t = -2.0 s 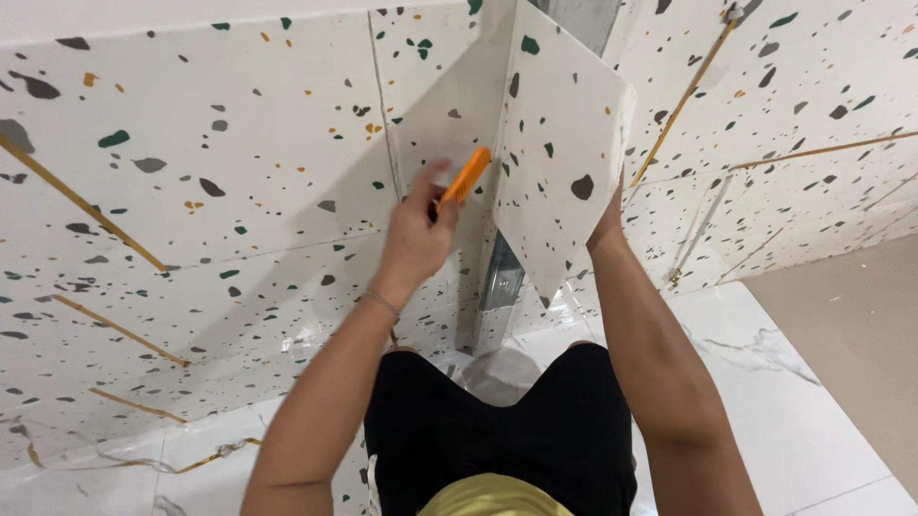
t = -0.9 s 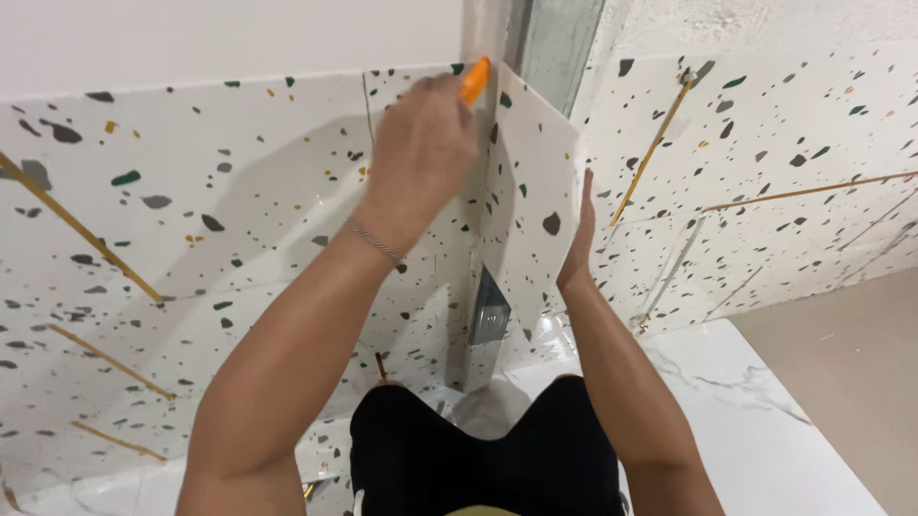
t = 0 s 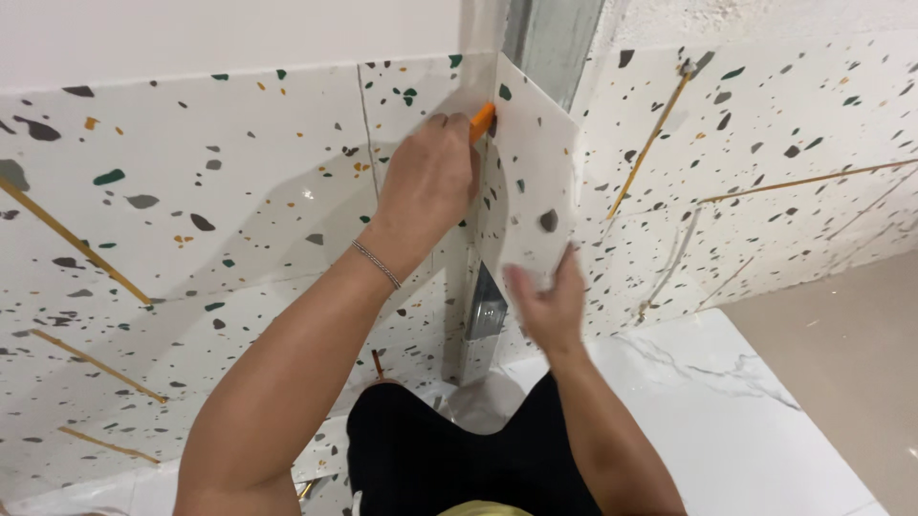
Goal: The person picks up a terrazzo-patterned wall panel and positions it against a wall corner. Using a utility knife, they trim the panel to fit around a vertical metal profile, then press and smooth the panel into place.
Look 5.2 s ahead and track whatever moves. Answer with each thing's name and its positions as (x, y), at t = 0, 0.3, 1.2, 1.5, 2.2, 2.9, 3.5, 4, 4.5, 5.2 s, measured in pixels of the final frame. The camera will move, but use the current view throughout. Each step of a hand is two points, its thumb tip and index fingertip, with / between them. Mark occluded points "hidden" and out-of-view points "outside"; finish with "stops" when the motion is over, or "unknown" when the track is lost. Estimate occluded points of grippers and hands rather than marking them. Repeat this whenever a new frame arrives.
orange utility knife: (480, 122) (477, 121) (464, 138) (465, 148) hidden hidden hidden hidden (454, 248) (455, 193)
terrazzo-patterned wall panel: (516, 179) (481, 159) (486, 174) (520, 173) (450, 170) (460, 163) (442, 174) (440, 178) (484, 182) (516, 179)
left hand: (456, 158)/(458, 140) (444, 147)/(454, 134) (439, 156)/(443, 150) (445, 161)/(448, 154) (419, 174)/(429, 163) (435, 225)/(434, 218) (424, 258)/(433, 232) (433, 267)/(439, 241) (434, 262)/(440, 251) (468, 212)/(462, 209)
right hand: (534, 263)/(541, 242) (422, 263)/(438, 244) (419, 332)/(449, 275) (580, 238)/(578, 237) (435, 270)/(433, 237) (434, 287)/(449, 244) (415, 294)/(423, 251) (410, 295)/(421, 253) (461, 288)/(494, 277) (548, 261)/(565, 271)

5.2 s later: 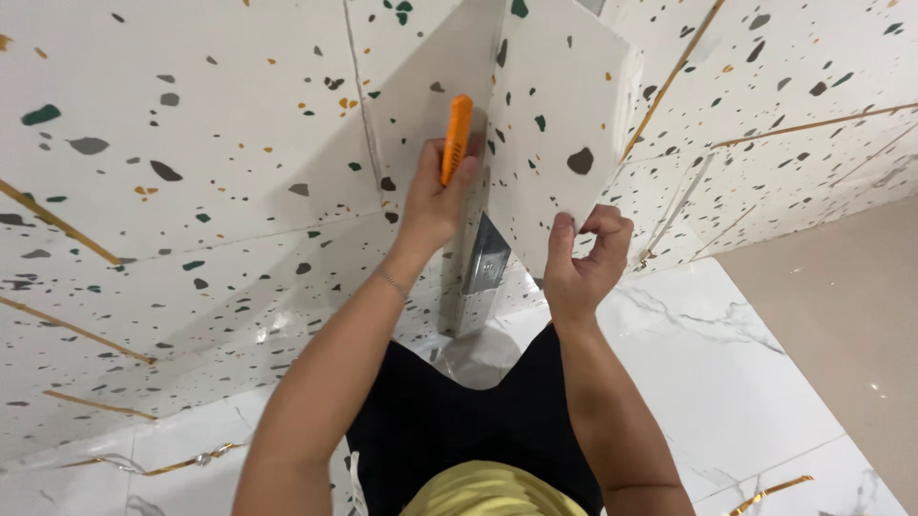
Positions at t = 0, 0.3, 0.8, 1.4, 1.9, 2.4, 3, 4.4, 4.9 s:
orange utility knife: (456, 139) (464, 139) (470, 103) (464, 99) (464, 97) (447, 102) (350, 98) (372, 174) (372, 172)
terrazzo-patterned wall panel: (528, 122) (537, 119) (539, 102) (529, 92) (527, 90) (522, 92) (521, 94) (520, 105) (528, 98)
left hand: (471, 161)/(464, 158) (480, 158)/(472, 148) (505, 118)/(473, 110) (503, 116)/(471, 112) (505, 118)/(472, 110) (474, 126)/(455, 127) (393, 133)/(335, 117) (386, 202)/(349, 178) (381, 180)/(354, 179)
right hand: (561, 218)/(581, 230) (578, 208)/(600, 220) (617, 165)/(623, 179) (606, 120)/(609, 131) (604, 117)/(608, 129) (599, 113)/(604, 126) (605, 115)/(611, 125) (606, 131)/(617, 142) (605, 134)/(615, 147)

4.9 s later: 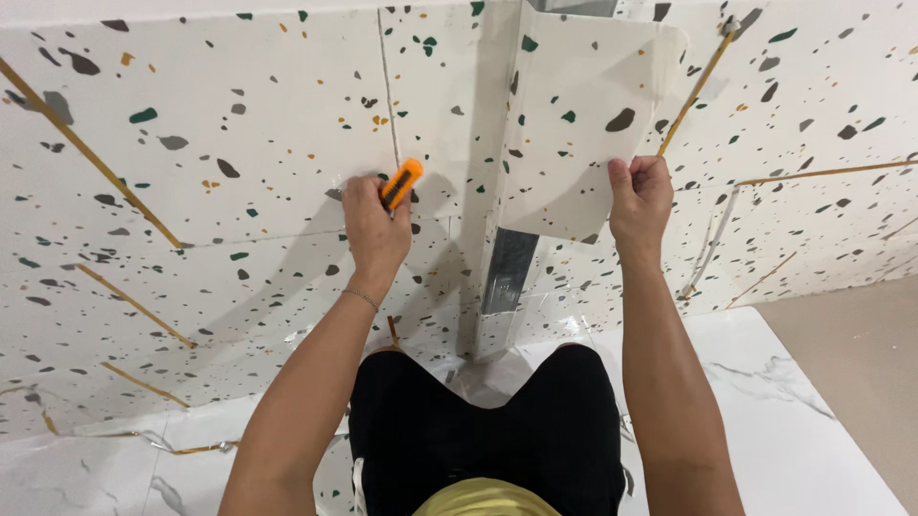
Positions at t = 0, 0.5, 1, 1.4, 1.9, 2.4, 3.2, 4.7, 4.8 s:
orange utility knife: (400, 185) (430, 156) (511, 73) (521, 56) (518, 77) (514, 91) (510, 104) (499, 136) (502, 136)
terrazzo-patterned wall panel: (545, 126) (544, 119) (552, 123) (554, 117) (553, 126) (548, 120) (553, 119) (541, 95) (546, 91)
left hand: (408, 192)/(384, 190) (437, 166)/(428, 149) (545, 86)/(520, 40) (554, 70)/(528, 18) (554, 90)/(526, 39) (550, 111)/(514, 69) (536, 120)/(512, 88) (537, 147)/(494, 92) (539, 146)/(498, 91)
right hand: (616, 160)/(626, 172) (614, 160)/(627, 175) (616, 151)/(625, 165) (610, 146)/(618, 159) (605, 144)/(611, 154) (596, 138)/(603, 146) (617, 146)/(627, 156) (572, 160)/(601, 135) (583, 151)/(626, 118)

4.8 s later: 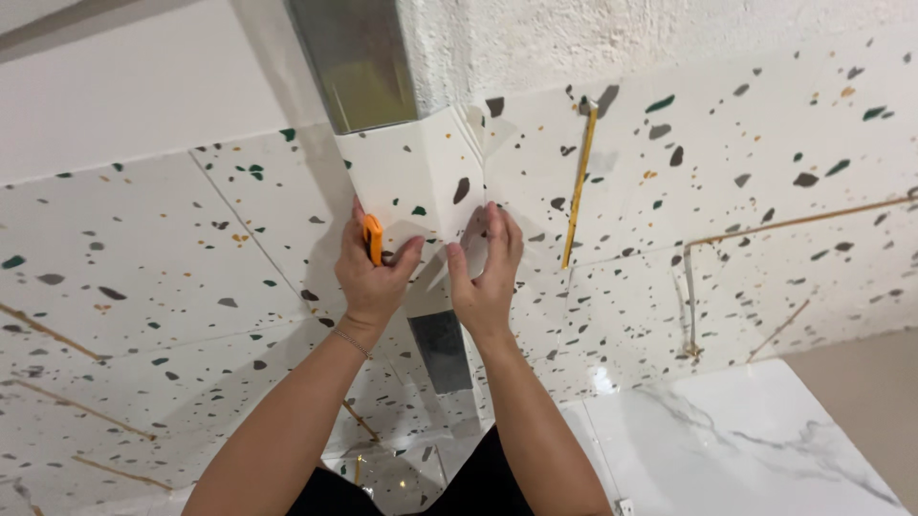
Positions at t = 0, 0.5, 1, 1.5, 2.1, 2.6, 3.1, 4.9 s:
orange utility knife: (373, 239) (378, 235) (372, 231) (225, 231) (217, 223) (211, 228) (123, 190) (349, 264)
terrazzo-patterned wall panel: (406, 193) (406, 202) (392, 231) (241, 262) (231, 282) (340, 264) (324, 256) (380, 239)
left hand: (419, 241)/(360, 200) (393, 234)/(363, 198) (381, 238)/(366, 195) (251, 240)/(252, 229) (244, 233)/(249, 226) (242, 237)/(245, 224) (168, 195)/(169, 190) (354, 275)/(339, 273)
right hand: (453, 247)/(490, 211) (464, 181)/(494, 140) (450, 243)/(456, 250) (253, 301)/(249, 309) (224, 368)/(202, 363) (411, 292)/(426, 281) (235, 225)/(192, 171) unknown

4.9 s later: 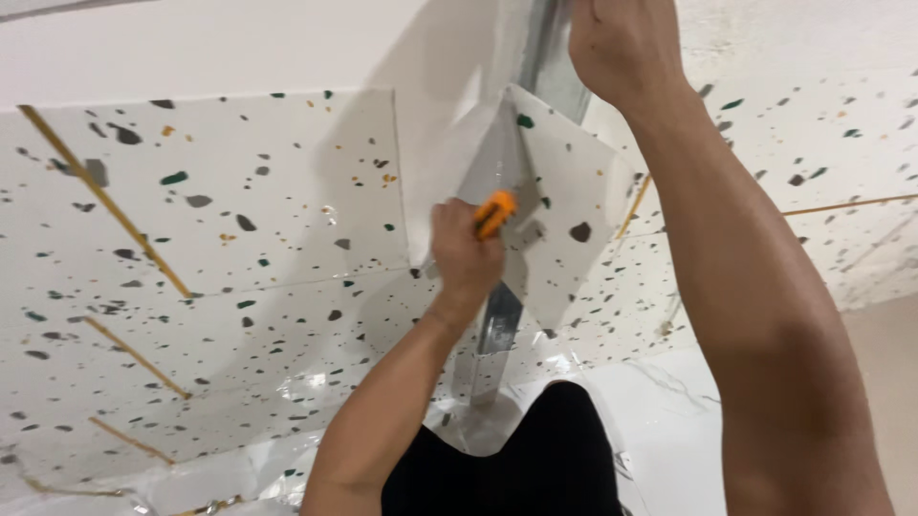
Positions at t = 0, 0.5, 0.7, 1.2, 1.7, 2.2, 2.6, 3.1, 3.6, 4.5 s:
orange utility knife: (492, 215) (516, 229) (500, 242) (428, 205) (479, 297) (387, 179) (386, 184) (387, 180) (388, 179) (349, 137)
terrazzo-patterned wall panel: (528, 193) (523, 194) (530, 195) (521, 194) (523, 229) (494, 208) (488, 231) (471, 227) (480, 239) (548, 222)
left hand: (490, 226)/(486, 221) (503, 236)/(505, 223) (490, 246)/(495, 235) (437, 217)/(431, 215) (455, 271)/(459, 262) (415, 182)/(399, 185) (412, 182)/(395, 187) (412, 179)/(402, 178) (414, 179)/(402, 183) (380, 140)/(390, 146)

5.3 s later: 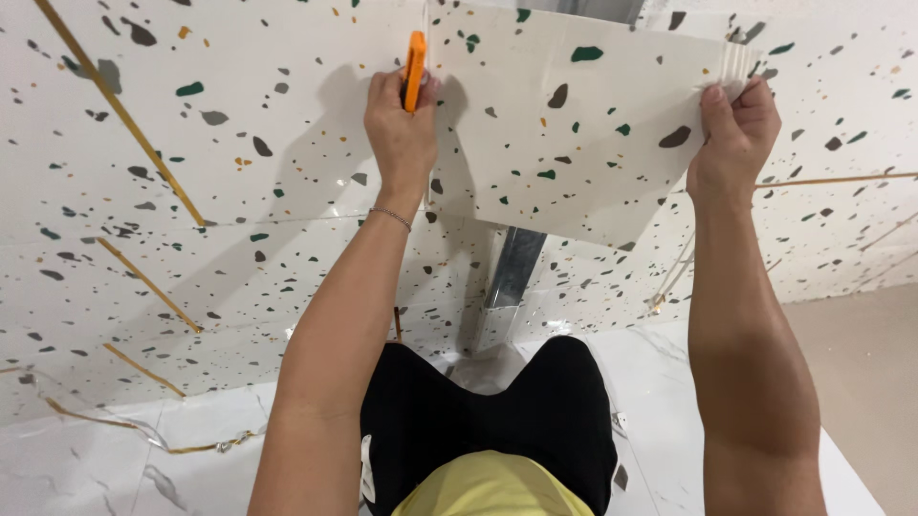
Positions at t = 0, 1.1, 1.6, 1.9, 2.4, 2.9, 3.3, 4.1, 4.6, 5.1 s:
right hand: (715, 84)/(720, 89) (719, 78)/(723, 77) (711, 77)/(713, 75) (712, 83)/(715, 89) (708, 87)/(711, 95) (702, 94)/(703, 99) (701, 90)/(703, 97) (698, 86)/(699, 90) stops

